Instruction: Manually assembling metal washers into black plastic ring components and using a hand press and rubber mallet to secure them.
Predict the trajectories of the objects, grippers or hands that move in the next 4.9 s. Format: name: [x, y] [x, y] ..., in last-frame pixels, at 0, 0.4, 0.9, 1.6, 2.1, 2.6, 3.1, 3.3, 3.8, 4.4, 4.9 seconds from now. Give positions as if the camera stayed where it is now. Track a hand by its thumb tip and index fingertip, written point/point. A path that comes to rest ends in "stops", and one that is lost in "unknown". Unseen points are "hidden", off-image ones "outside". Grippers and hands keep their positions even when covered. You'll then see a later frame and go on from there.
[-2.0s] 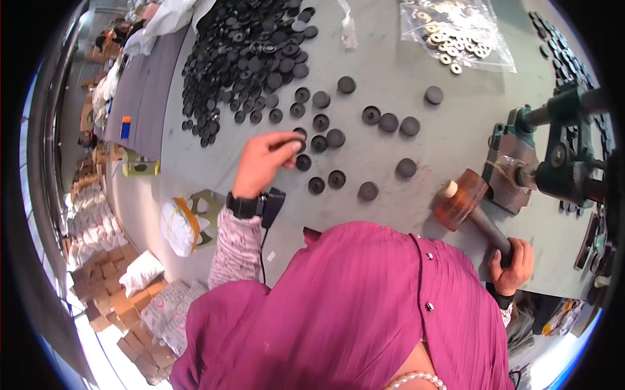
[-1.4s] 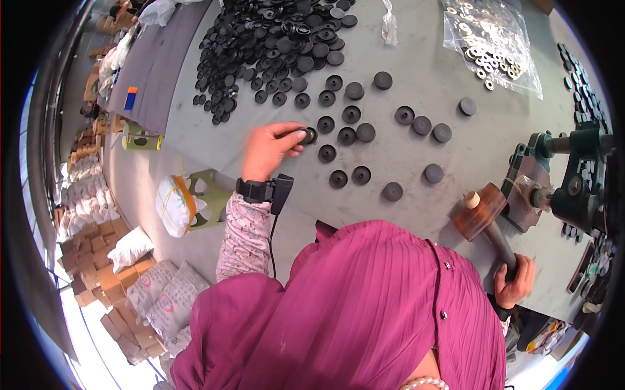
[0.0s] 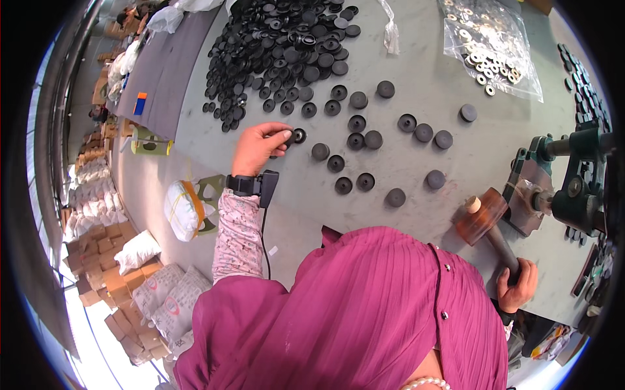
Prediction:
wooden-handled mallet: [490, 230] [492, 226] [494, 260] [567, 249] stops
press lever with red knob: hidden hidden hidden hidden hidden [606, 215] [590, 271] [558, 269] hidden hidden [566, 270]
black plastic cap: [395, 198] [395, 198] [395, 198] [408, 196] [507, 186] [521, 184] hidden hidden hidden hidden hidden
black plastic cap: [468, 113] [468, 113] [468, 113] [468, 113] [468, 113] [468, 113] [462, 111] [460, 111] [525, 193] [530, 193] hidden
left hand: [287, 133]/[290, 129] [296, 129]/[294, 123] [347, 160]/[342, 146] [404, 208]/[412, 186] [504, 198]/[511, 178] [524, 205]/[529, 184] [503, 157]/[501, 128] [454, 114]/[454, 94] [521, 201]/[527, 184] [531, 209]/[538, 182] [518, 200]/[528, 169]
right hand: [508, 268]/[521, 259] [509, 266]/[521, 257] [510, 293]/[522, 286] [544, 287]/[555, 285] [525, 218]/[552, 208] unknown

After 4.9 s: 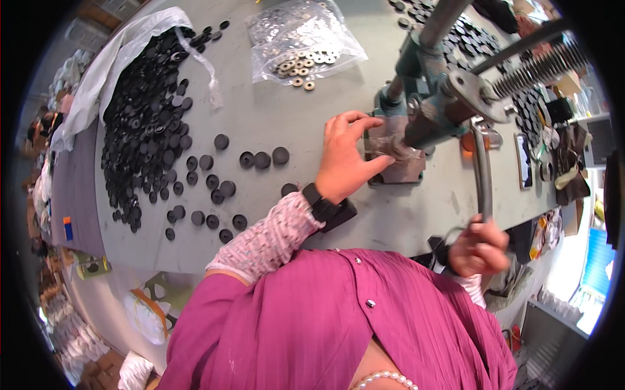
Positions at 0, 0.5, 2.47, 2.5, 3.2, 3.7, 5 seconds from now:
press lever with red knob: [484, 180] [523, 144] [529, 120] [530, 121] [497, 175] [522, 156] [520, 151]
black plastic cap: [280, 155] [331, 153] hidden hidden hidden hidden hidden
black plastic cap: [289, 190] hidden [387, 147] [387, 147] hidden hidden hidden
black plastic cap: [262, 160] [262, 160] [262, 160] [262, 160] [278, 155] [391, 147] hidden
left hand: [386, 159]/[379, 126] [332, 165]/[329, 148] [401, 159]/[395, 138] [402, 158]/[395, 137] [278, 166]/[273, 146] [406, 158]/[395, 140] [236, 198]/[226, 181]
right hand: [475, 267]/[486, 247] [586, 181]/[575, 150] [569, 126]/[566, 99] [569, 126]/[565, 98] [518, 273]/[520, 236] [584, 213]/[566, 175] [581, 217]/[566, 174]

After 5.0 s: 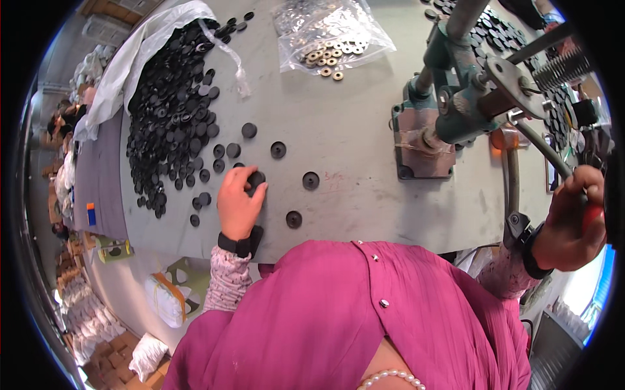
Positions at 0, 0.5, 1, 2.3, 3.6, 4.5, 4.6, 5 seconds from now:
press lever with red knob: [549, 154] [558, 137] [520, 177] [531, 163] [561, 127] [556, 63] [553, 52] [553, 52]
black plastic cap: [256, 179] [423, 143] hidden hidden hidden hidden hidden hidden
black plastic cap: [249, 130] [249, 130] [249, 130] [249, 130] [423, 139] hidden hidden hidden
left hand: [263, 186]/[253, 168] [428, 154]/[426, 112] [402, 147]/[393, 103] [420, 157]/[409, 105] [436, 153]/[433, 125] [364, 198]/[367, 193] [367, 202]/[370, 197] [363, 183]/[364, 179]

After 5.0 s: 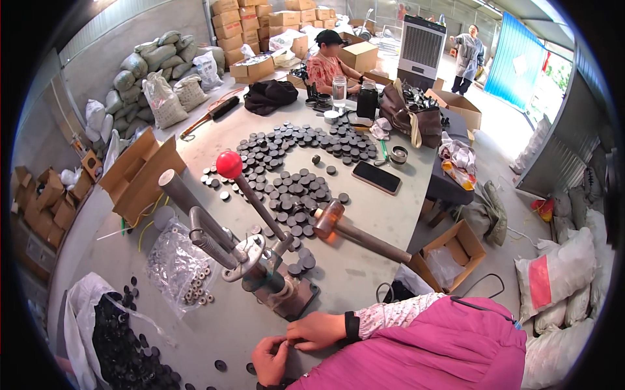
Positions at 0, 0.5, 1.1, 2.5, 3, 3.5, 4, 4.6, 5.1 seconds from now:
press lever with red knob: [254, 200] [254, 200] [254, 200] hidden hidden hidden hidden [306, 238] [303, 254]
black plastic cap: outside outside outside outside [226, 377] [279, 296] [278, 300] hidden hidden
black plastic ring base: outside outside outside hidden hidden hidden hidden [254, 320] [277, 300]
left hand: [285, 343]/[283, 341] [287, 343]/[284, 336] outside outside [238, 377]/[225, 371] [294, 294]/[277, 284] [295, 297]/[277, 287] [268, 316]/[257, 303] [293, 299]/[276, 289]
right hand: [298, 348]/[293, 342] [294, 340]/[288, 334] [427, 324]/[425, 338] [315, 301]/[296, 282] [316, 293]/[299, 267] [303, 267]/[289, 265] [308, 229]/[294, 226] [368, 196]/[360, 192] [365, 236]/[357, 220]

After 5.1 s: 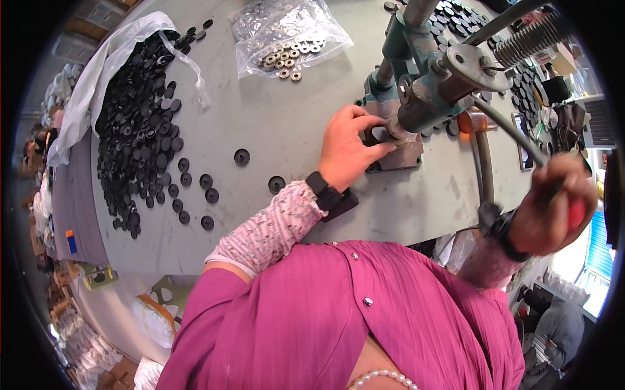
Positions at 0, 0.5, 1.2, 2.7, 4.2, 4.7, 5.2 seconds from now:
press lever with red knob: [516, 135] [537, 73] [516, 123] [512, 30] [512, 30] hidden hidden
handful of black plastic caps: hidden hidden hidden hidden [227, 152] [293, 161] [286, 168]
left hand: [389, 149]/[382, 123] [386, 147]/[378, 120] [390, 151]/[376, 112] [223, 276]/[224, 275] [251, 237]/[256, 236] [241, 275]/[246, 277] [274, 198]/[268, 183]

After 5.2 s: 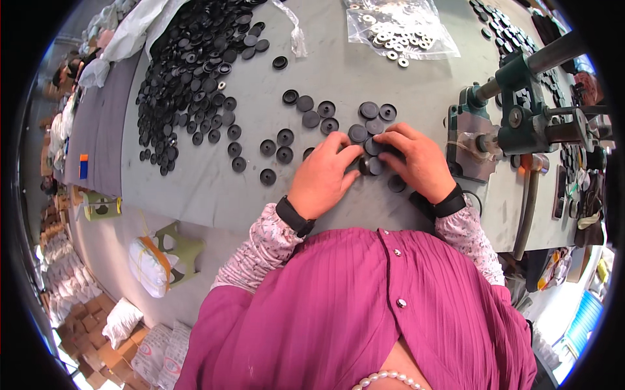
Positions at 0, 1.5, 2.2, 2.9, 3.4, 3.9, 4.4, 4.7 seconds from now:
black plastic cap: hidden [373, 107] [353, 109] [341, 95] [318, 103] stops
metal washer: hidden [393, 102] [413, 102] [378, 106] [349, 100] stops
metal washer: hidden hidden hidden hidden hidden [399, 55] [394, 93] [366, 119]
left hand: [354, 170]/[355, 153] [373, 117]/[362, 97] [363, 122]/[367, 107] [345, 108]/[346, 88] [331, 110]/[327, 89] [357, 150]/[361, 130] [346, 121]/[345, 119] [339, 113]/[335, 114]
right hand: [385, 156]/[381, 140] [391, 110]/[388, 99] [414, 112]/[414, 101] [387, 117]/[384, 105] [362, 108]/[360, 98] [401, 61]/[399, 52] [394, 100]/[395, 89] [370, 126]/[367, 114]

